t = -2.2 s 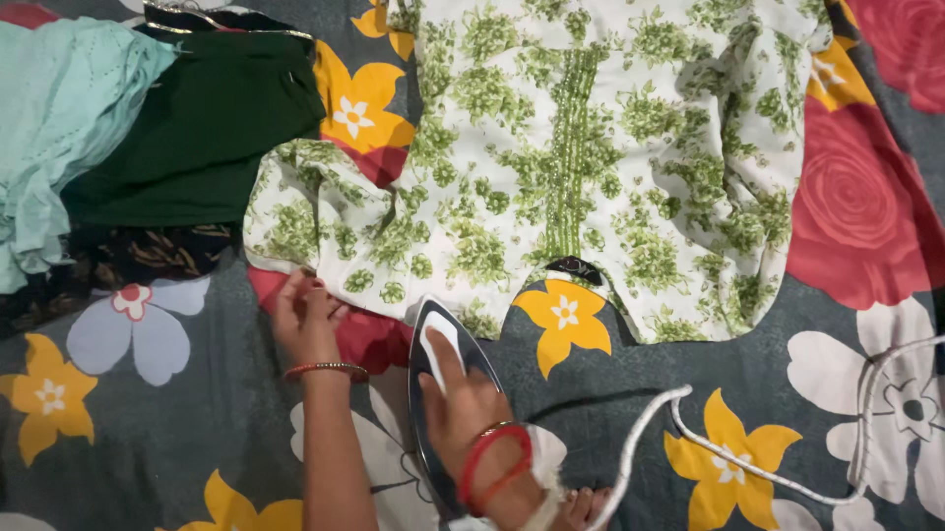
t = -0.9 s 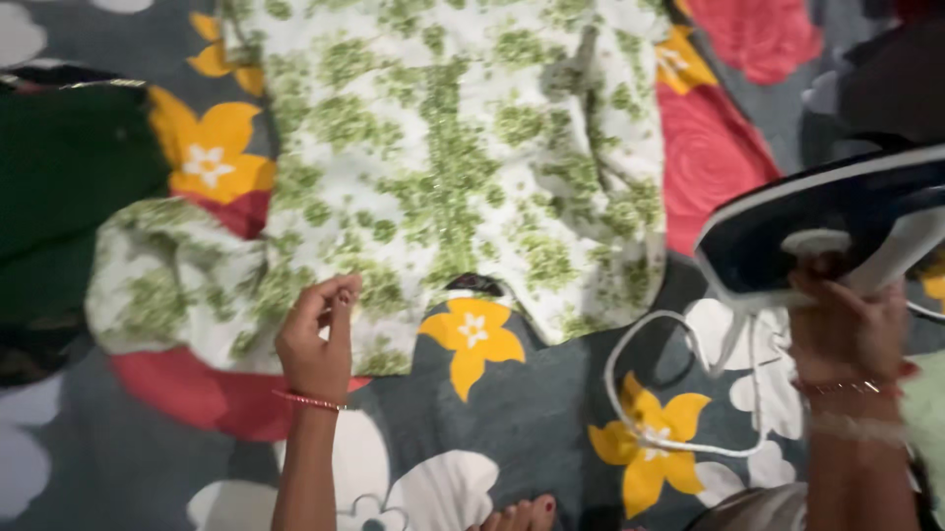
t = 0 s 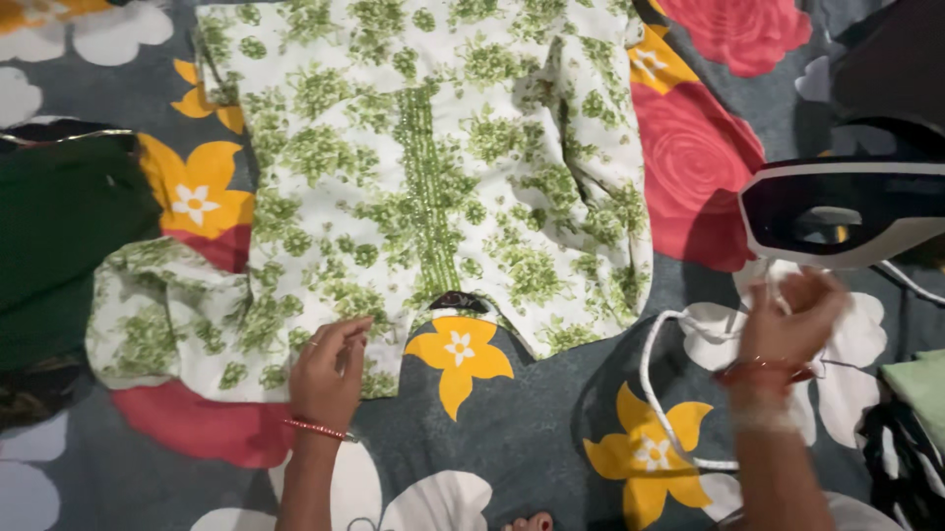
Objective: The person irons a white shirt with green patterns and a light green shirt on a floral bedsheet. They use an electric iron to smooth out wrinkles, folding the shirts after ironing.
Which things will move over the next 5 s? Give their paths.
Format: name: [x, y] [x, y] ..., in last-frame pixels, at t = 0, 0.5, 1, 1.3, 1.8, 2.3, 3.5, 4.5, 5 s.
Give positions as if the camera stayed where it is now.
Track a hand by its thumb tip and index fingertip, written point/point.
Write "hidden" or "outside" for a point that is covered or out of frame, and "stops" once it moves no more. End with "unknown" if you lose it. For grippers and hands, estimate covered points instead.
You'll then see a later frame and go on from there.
white shirt with green floral print: [428, 184] [430, 184] [420, 190] [416, 211] [416, 223] [409, 233] [442, 270] [507, 321] [482, 279]
left hand: [358, 341]/[364, 322] [372, 398]/[375, 372] [390, 378]/[375, 362] [431, 424]/[432, 399] [416, 419]/[424, 421] [290, 413]/[306, 379] [378, 479]/[377, 455] [135, 511]/[90, 476] [304, 480]/[307, 453]
right hand: [751, 283]/[787, 275] [555, 352]/[537, 332] [517, 350]/[531, 343] [453, 419]/[466, 405] [433, 478]/[434, 435] [428, 466]/[428, 429] [739, 444]/[740, 411] outside/[796, 518] [616, 465]/[599, 448]

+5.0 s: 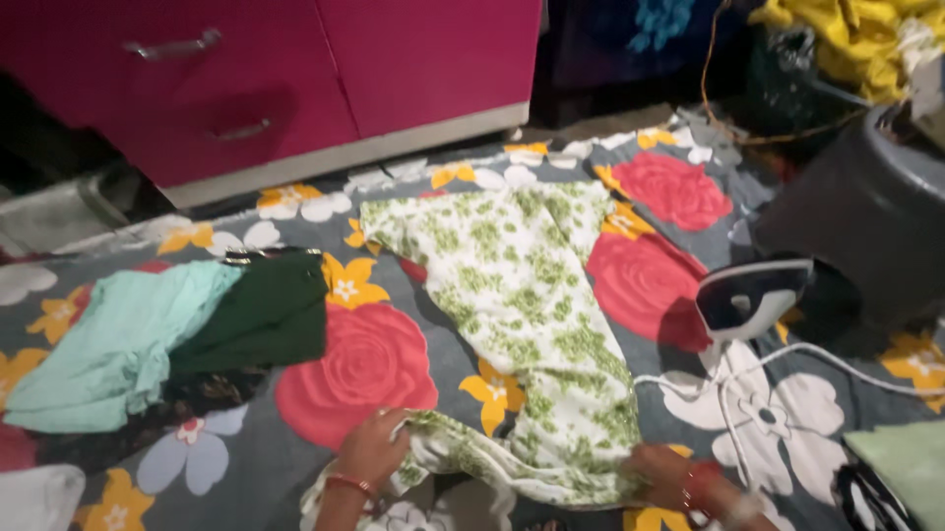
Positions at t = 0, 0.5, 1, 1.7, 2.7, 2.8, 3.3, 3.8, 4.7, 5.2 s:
white shirt with green floral print: [532, 324] [554, 119] [526, 248] [542, 326] [556, 342] [551, 343] [564, 297] [541, 320] [538, 314] [359, 214]
left hand: [408, 432]/[411, 417] [334, 88]/[319, 72] [326, 228]/[325, 200] [503, 451]/[488, 377] [544, 492]/[556, 464] [522, 412]/[536, 419] [590, 416]/[577, 337] [508, 356]/[463, 360] [506, 318]/[527, 324] [485, 207]/[509, 210]
right hand: [641, 490]/[625, 474] [803, 74]/[815, 46] [786, 291]/[772, 253] [586, 442]/[583, 416] [704, 513]/[664, 487] outside/[616, 521] [526, 508]/[502, 496] [643, 499]/[622, 491] [601, 525]/outside [525, 502]/[545, 505]

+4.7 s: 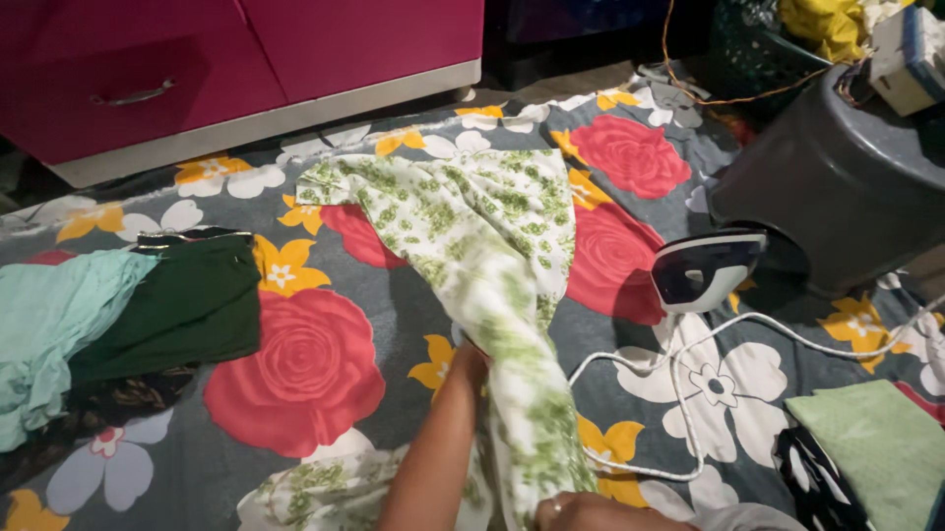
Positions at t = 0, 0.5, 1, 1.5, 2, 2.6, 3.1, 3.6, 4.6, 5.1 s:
white shirt with green floral print: [495, 302] [273, 211] [500, 325] [522, 356] [517, 366] [541, 368] [605, 371] [537, 398] [587, 386] [595, 396]
left hand: [464, 306]/[488, 309] [430, 190]/[459, 191] [385, 294]/[425, 292] [478, 395]/[471, 385] [450, 465]/[439, 457] [433, 462]/[436, 445] [413, 426]/[428, 411] [369, 416]/[364, 403] [529, 480]/[526, 439] [500, 421]/[502, 417]
right hand: [562, 524]/outside outside/[493, 529] [542, 523]/[533, 523] [645, 507]/[630, 476] [650, 421]/[648, 383] [730, 438]/[725, 409] [783, 498]/[768, 466] outside [816, 522]/[811, 475] [830, 530]/[826, 483]

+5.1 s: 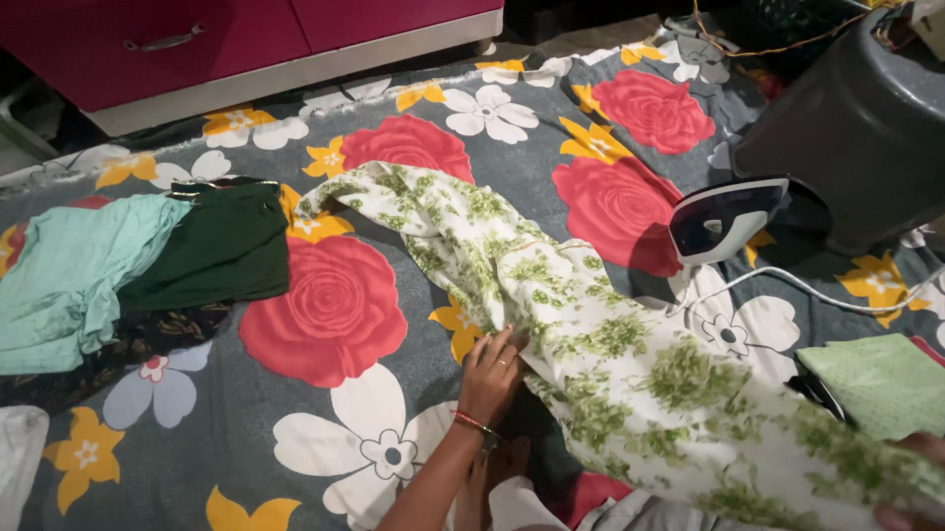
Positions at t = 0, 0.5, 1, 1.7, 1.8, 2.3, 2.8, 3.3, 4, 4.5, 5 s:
white shirt with green floral print: [605, 347] [577, 340] [561, 340] [569, 311] [570, 314] [584, 325] [588, 316] [588, 318] [627, 283] [575, 325] [490, 267]
left hand: [513, 367]/[515, 363] [520, 341]/[511, 326] [524, 254]/[524, 250] [555, 361]/[573, 346] [542, 339]/[561, 319] [533, 365]/[560, 330] [572, 370]/[587, 342] [548, 336]/[577, 318] [520, 292]/[536, 267] [548, 412]/[549, 369] [473, 264]/[479, 257]
right hand: [830, 465]/[828, 424] [805, 480]/[798, 443] [792, 511]/[783, 477] [753, 371]/[732, 353] [756, 372]/[739, 352] [801, 388]/[787, 363] [804, 389]/[792, 367] [838, 401]/[822, 379] outside/[919, 274] [830, 270]/[795, 258] [601, 288]/[594, 300]

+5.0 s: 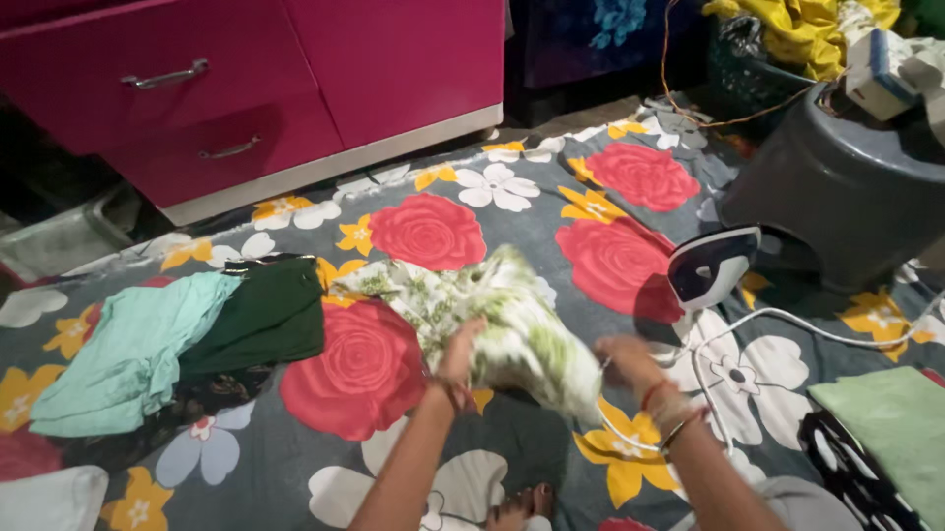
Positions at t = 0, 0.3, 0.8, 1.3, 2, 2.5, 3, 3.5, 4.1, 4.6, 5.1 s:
white shirt with green floral print: [495, 324] [513, 280] [534, 222] [566, 208] [614, 116] [531, 168] [512, 207] [503, 343] [500, 322] [489, 288] [489, 288]
left hand: [478, 323]/[483, 316] [466, 254]/[466, 240] [475, 89]/[497, 97] [511, 31]/[521, 45] outside [482, 11]/outside [456, 281]/[450, 260] [476, 485]/[466, 458] [457, 413]/[432, 383] [452, 364]/[432, 334] [450, 359]/[426, 333]
right hand: [599, 341]/[595, 352] [629, 310]/[611, 310] [679, 134]/[606, 140] [652, 84]/[641, 102] outside outside [614, 261]/[597, 238] [580, 471]/[573, 458] [590, 396]/[593, 374] [615, 327]/[607, 321] [498, 511]/[509, 511]

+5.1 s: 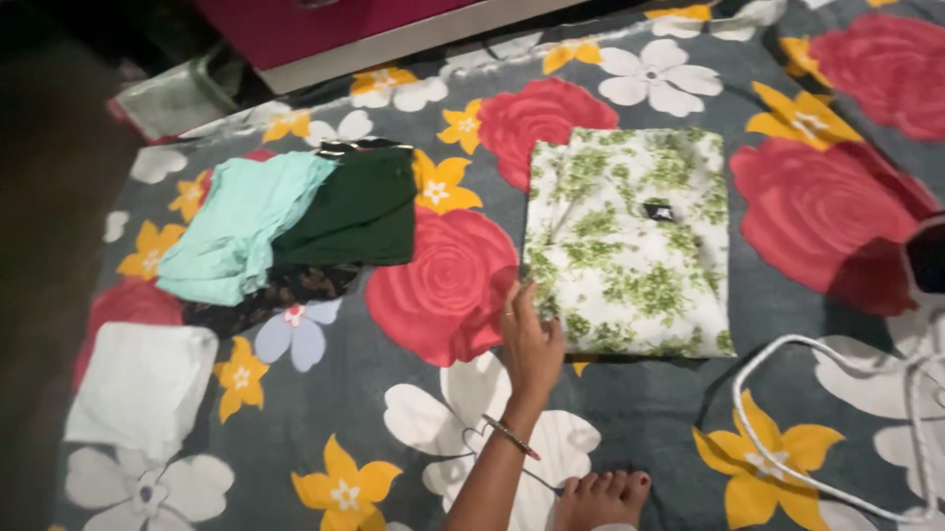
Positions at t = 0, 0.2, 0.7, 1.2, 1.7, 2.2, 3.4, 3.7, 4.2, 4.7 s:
white shirt with green floral print: [631, 246] [631, 246] [631, 246] [630, 230] [629, 360] [623, 332] [617, 325] outside outside outside
left hand: [554, 318]/[531, 282] [555, 316]/[531, 280] [589, 374]/[588, 315] [571, 314]/[591, 269] [553, 346]/[575, 312] [603, 341]/[600, 298] [571, 311]/[545, 295] [820, 300]/[792, 257] outside outside
right hand: [577, 482]/[589, 483] [575, 495]/[583, 485] [673, 364]/[678, 305] [689, 312]/[659, 278] [699, 357]/[684, 331] [607, 352]/[611, 310] [687, 331]/[717, 299] outside outside outside

